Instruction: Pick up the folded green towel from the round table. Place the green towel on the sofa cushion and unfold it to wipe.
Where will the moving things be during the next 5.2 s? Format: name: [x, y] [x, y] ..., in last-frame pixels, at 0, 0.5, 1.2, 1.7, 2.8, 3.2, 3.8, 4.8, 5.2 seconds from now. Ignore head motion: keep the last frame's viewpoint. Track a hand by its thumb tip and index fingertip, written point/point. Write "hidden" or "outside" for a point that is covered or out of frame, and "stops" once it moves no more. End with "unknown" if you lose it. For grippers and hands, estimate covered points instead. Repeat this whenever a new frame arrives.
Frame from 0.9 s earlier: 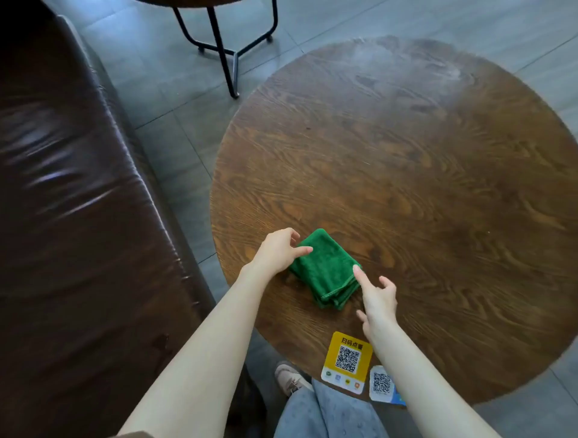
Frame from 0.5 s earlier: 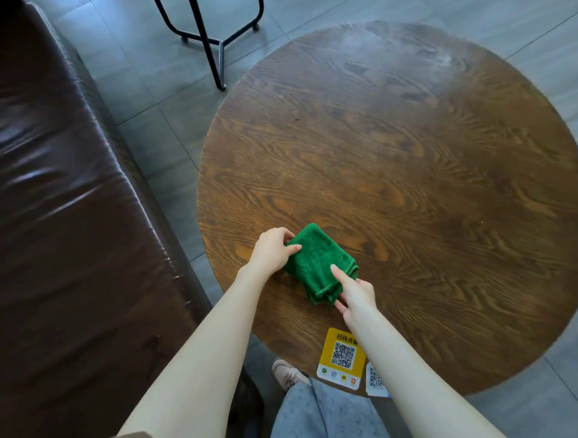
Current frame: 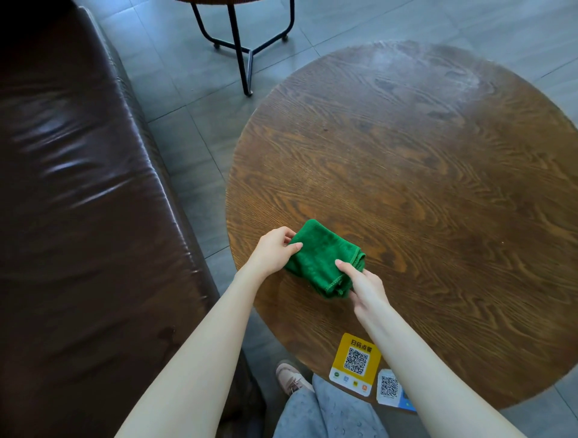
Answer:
folded green towel: [324, 257] [245, 233] outside outside [45, 411] [92, 384] [145, 352] [158, 349] [184, 373]
left hand: [299, 243]/[295, 237] [208, 240]/[215, 225] outside outside [15, 430]/[12, 421] [68, 400]/[66, 399] [137, 367]/[129, 359] [155, 376]/[153, 349] [182, 398]/[180, 371]
right hand: [333, 262]/[337, 261] [261, 227]/[258, 213] outside outside [48, 396]/[49, 392] [99, 368]/[95, 361] [157, 340]/[147, 332] [177, 338]/[158, 339] [218, 365]/[199, 367]

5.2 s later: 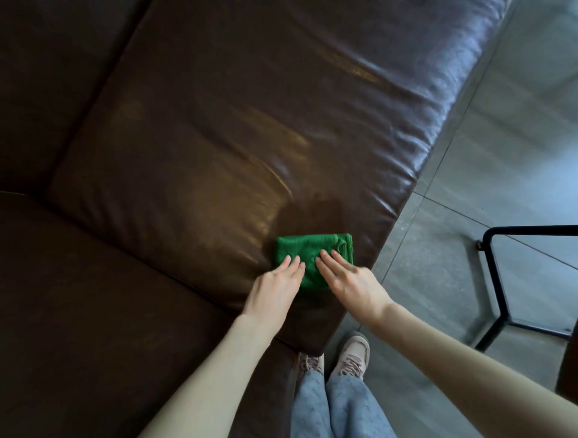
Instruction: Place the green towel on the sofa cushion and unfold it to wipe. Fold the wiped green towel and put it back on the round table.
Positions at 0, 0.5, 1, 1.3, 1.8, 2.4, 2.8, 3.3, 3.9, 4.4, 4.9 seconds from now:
folded green towel: [312, 259] [313, 281] [307, 222] [289, 186] [299, 286] [331, 213] [320, 217] [329, 267] [466, 142] hidden hidden
left hand: [287, 279]/[307, 251] [293, 290]/[282, 265] [287, 224]/[280, 202] [267, 194]/[265, 171] [279, 295]/[276, 268] [310, 214]/[306, 189] [298, 227]/[296, 202] [303, 273]/[296, 258] [405, 129]/[419, 103] unknown
right hand: [345, 293]/[326, 270] [327, 301]/[327, 266] [331, 228]/[324, 196] [312, 191]/[295, 163] [323, 302]/[308, 269] [360, 218]/[344, 187] [347, 232]/[335, 204] [344, 274]/[371, 244] [524, 149]/[525, 113] unknown

